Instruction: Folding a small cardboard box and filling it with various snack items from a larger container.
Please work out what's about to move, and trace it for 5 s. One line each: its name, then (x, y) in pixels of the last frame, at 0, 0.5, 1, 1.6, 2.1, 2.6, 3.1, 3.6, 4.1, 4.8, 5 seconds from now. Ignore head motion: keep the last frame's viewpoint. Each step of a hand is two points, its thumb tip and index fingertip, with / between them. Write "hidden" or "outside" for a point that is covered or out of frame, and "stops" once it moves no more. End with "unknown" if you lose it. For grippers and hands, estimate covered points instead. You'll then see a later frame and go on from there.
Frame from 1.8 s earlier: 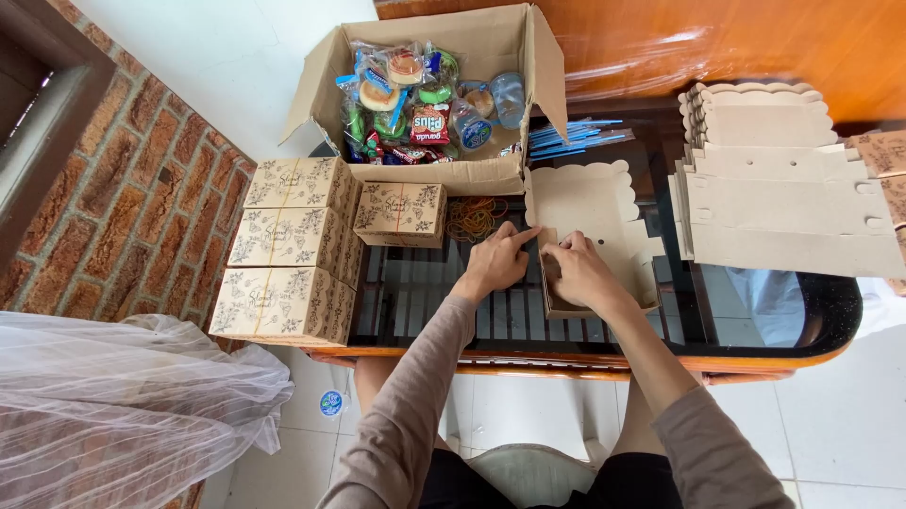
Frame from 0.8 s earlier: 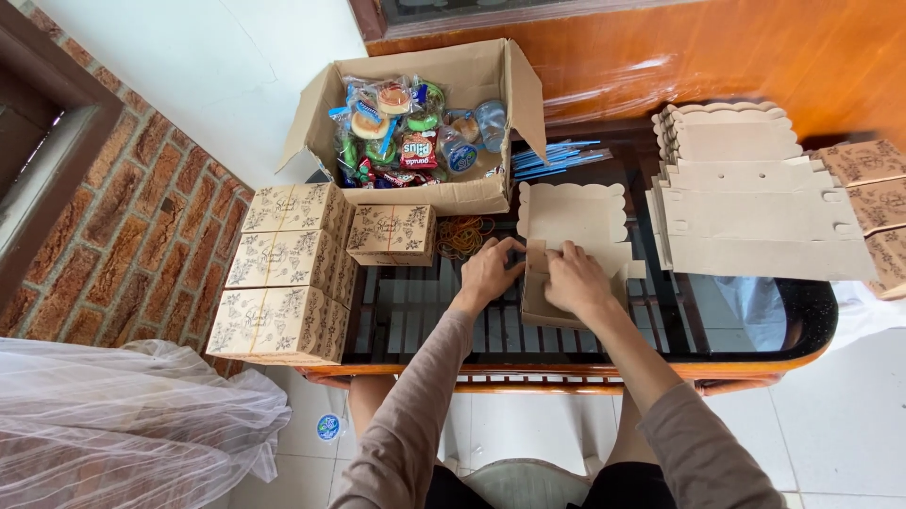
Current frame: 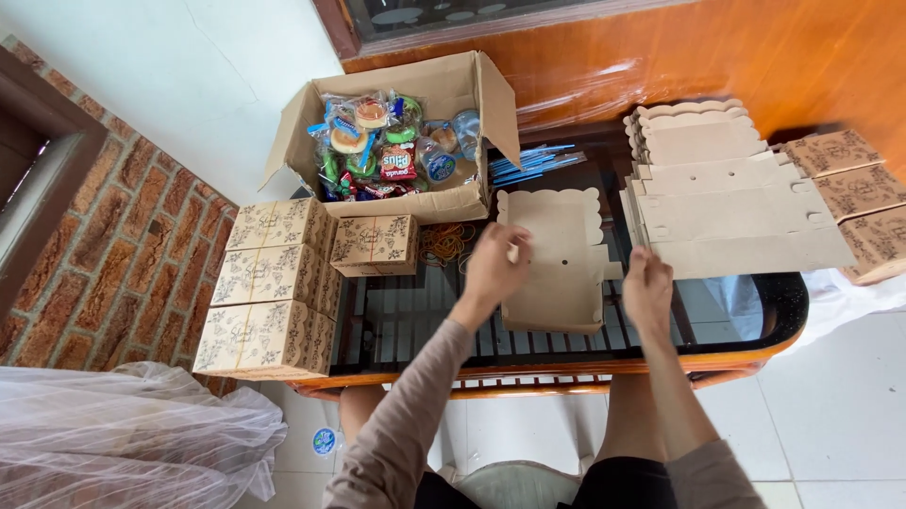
left hand: (525, 249)/(530, 239) (581, 318)/(571, 268) (584, 317)/(575, 273) (579, 314)/(574, 272) (583, 313)/(573, 272) (582, 313)/(573, 270) (586, 315)/(573, 271) (595, 308)/(575, 296) (586, 310)/(596, 298) stops
right hand: (636, 244)/(634, 252) (630, 254)/(616, 259) (599, 279)/(597, 303) (619, 294)/(603, 282) (615, 298)/(595, 265) (626, 294)/(598, 271) (617, 280)/(592, 247) (588, 233)/(620, 253) (592, 246)/(615, 252) (584, 253)/(601, 249) (584, 257)/(597, 250)

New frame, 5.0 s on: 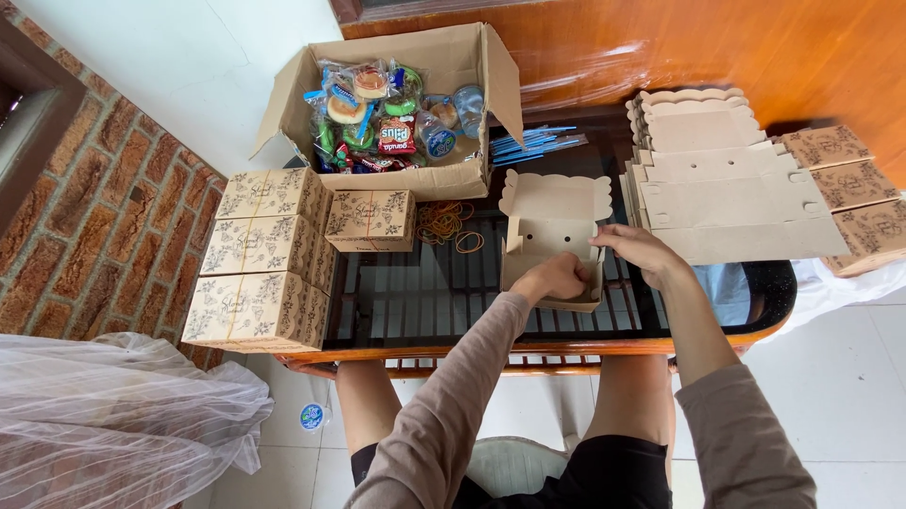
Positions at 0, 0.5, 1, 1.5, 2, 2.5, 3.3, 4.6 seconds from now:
left hand: (578, 287)/(587, 285) (602, 237)/(588, 276) (606, 240)/(595, 258) (609, 244)/(592, 258) (611, 239)/(589, 253) (613, 239)/(585, 252) (604, 238)/(588, 251) (597, 239)/(583, 255)
right hand: (586, 238)/(597, 231) (600, 213)/(600, 234) (618, 225)/(606, 249) (605, 255)/(601, 257) (604, 255)/(598, 264) (600, 255)/(592, 263) (611, 260)/(602, 259) (600, 251)/(597, 263)

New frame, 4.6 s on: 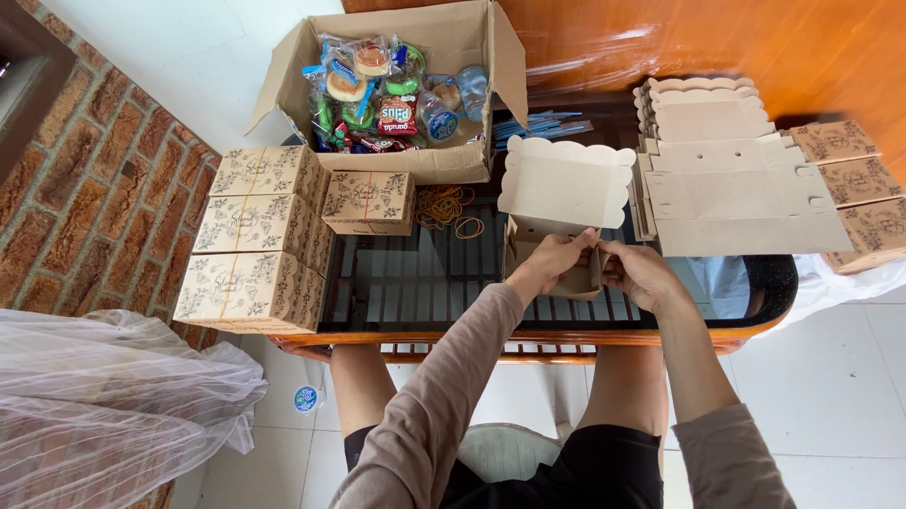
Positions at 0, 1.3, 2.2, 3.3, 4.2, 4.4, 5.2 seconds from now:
left hand: (598, 228)/(582, 244) (598, 233)/(589, 238) (607, 247)/(592, 249) (602, 246)/(589, 249) stops

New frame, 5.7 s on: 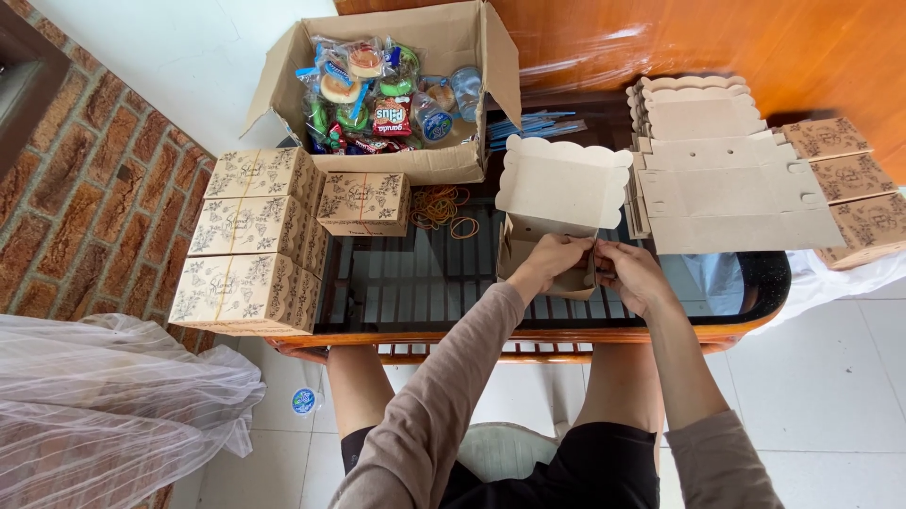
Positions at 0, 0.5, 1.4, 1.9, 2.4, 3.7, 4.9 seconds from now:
left hand: (597, 238)/(580, 243) (589, 245)/(580, 245) (490, 233)/(496, 240) (498, 234)/(502, 239) (498, 239)/(502, 240) (500, 232)/(503, 244) (501, 232)/(499, 245)
right hand: (599, 242)/(592, 244) (589, 237)/(587, 249) (573, 234)/(586, 248) (506, 227)/(504, 223) (501, 233)/(506, 235) (509, 233)/(513, 245) (501, 236)/(505, 243)

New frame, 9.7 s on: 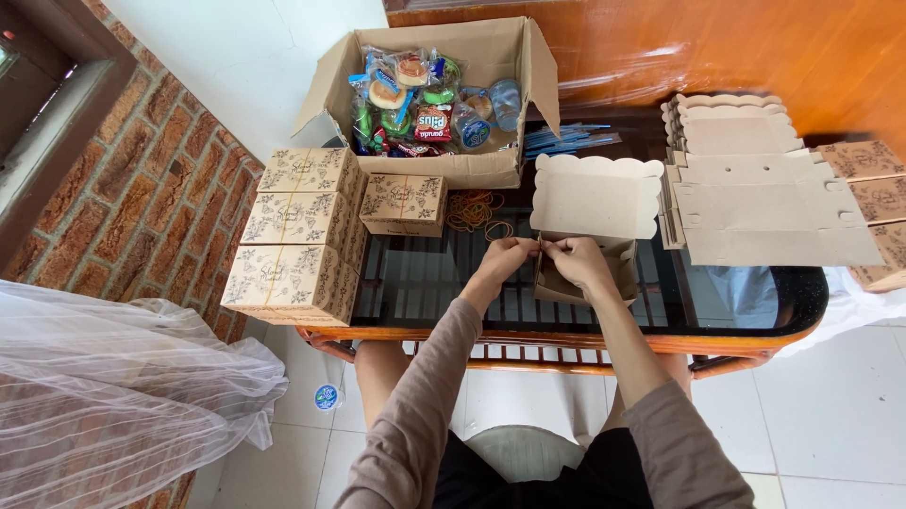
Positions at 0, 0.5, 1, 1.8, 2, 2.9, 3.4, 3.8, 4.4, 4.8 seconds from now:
left hand: (538, 240)/(541, 248) (545, 239)/(544, 239) (540, 235)/(534, 239) (662, 172)/(651, 155) (694, 172)/(668, 159) (651, 203)/(666, 200) (653, 207)/(661, 216) (646, 213)/(646, 227) (639, 205)/(649, 204) (646, 199)/(648, 192)
right hand: (544, 244)/(545, 251) (548, 252)/(550, 256) (618, 230)/(604, 229) (679, 223)/(657, 226) (671, 223)/(651, 227) (651, 219)/(647, 216) (644, 240)/(642, 238) (641, 245)/(640, 243) stops

